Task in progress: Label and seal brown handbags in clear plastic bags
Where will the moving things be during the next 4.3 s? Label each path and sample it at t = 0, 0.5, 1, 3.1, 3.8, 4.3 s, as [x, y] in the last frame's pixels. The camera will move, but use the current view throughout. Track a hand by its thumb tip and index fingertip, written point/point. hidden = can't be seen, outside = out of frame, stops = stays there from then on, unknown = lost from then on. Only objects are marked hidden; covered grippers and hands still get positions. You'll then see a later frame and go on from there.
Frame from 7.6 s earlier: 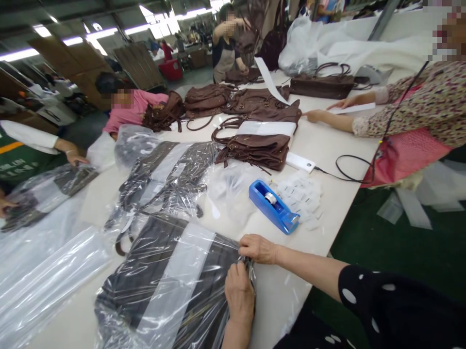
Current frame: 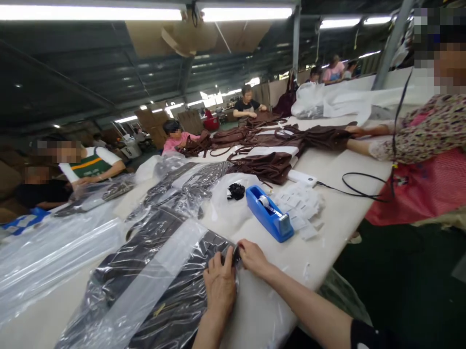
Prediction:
brown handbag in clear plastic bag: [154, 284] [162, 277] [164, 281] [157, 267] [144, 296] [155, 287]
left hand: [227, 267]/[231, 248] [213, 285]/[226, 259] [213, 291]/[222, 264] [219, 280]/[222, 264] [220, 278]/[223, 264] [218, 275]/[220, 263]
right hand: [242, 247]/[236, 246] [238, 265]/[232, 264] [240, 269]/[233, 253] [231, 285]/[223, 274] [237, 278]/[227, 276] [235, 276]/[231, 266]

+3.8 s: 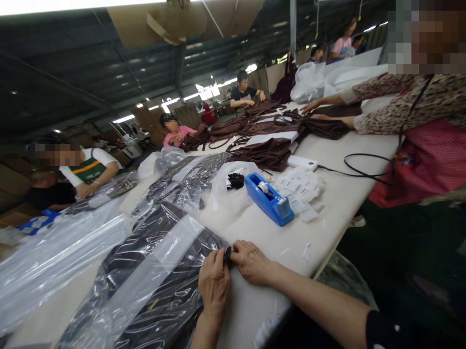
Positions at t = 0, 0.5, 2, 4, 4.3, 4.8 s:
brown handbag in clear plastic bag: [149, 281] [159, 273] [137, 288] [161, 255] [145, 278] [130, 290]
strip of clear tape: hidden hidden hidden [293, 214] [280, 238] [219, 250]
left hand: [222, 262]/[224, 249] [220, 260]/[222, 248] [216, 264]/[219, 255] [223, 262]/[230, 257] stops
right hand: [239, 261]/[229, 261] [236, 260]/[233, 251] [219, 250]/[223, 253] [294, 219]/[298, 225] [285, 241]/[285, 245] [216, 248]/[224, 251]

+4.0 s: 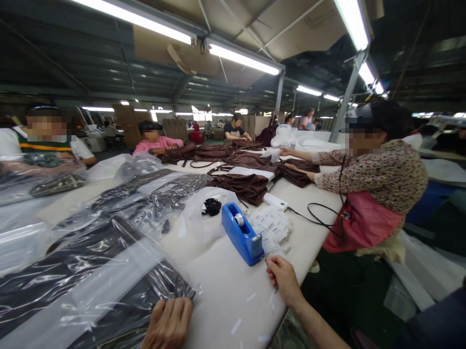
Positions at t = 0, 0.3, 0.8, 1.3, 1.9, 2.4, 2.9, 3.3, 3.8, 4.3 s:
brown handbag in clear plastic bag: [91, 296] [46, 337] outside outside outside outside outside outside outside outside
strip of clear tape: [265, 254] [252, 281] [180, 293] [185, 289] [188, 303] [187, 301] [181, 285] [185, 296] [184, 287] [186, 298]
right hand: [266, 259]/[269, 268] [256, 285]/[255, 291] [179, 290]/[186, 295] [186, 284]/[194, 286] [188, 305]/[196, 313] [185, 297]/[198, 306] [178, 279]/[188, 280] [185, 292]/[198, 297] [182, 283]/[195, 289] [185, 294]/[197, 300]

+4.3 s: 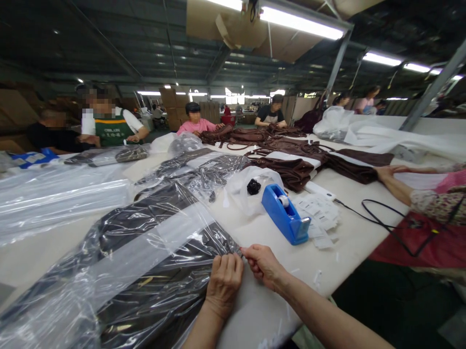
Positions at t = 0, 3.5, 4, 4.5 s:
brown handbag in clear plastic bag: [143, 257] [161, 307] [154, 318] [140, 339]
right hand: [241, 249]/[249, 256] [246, 236]/[237, 235] unknown

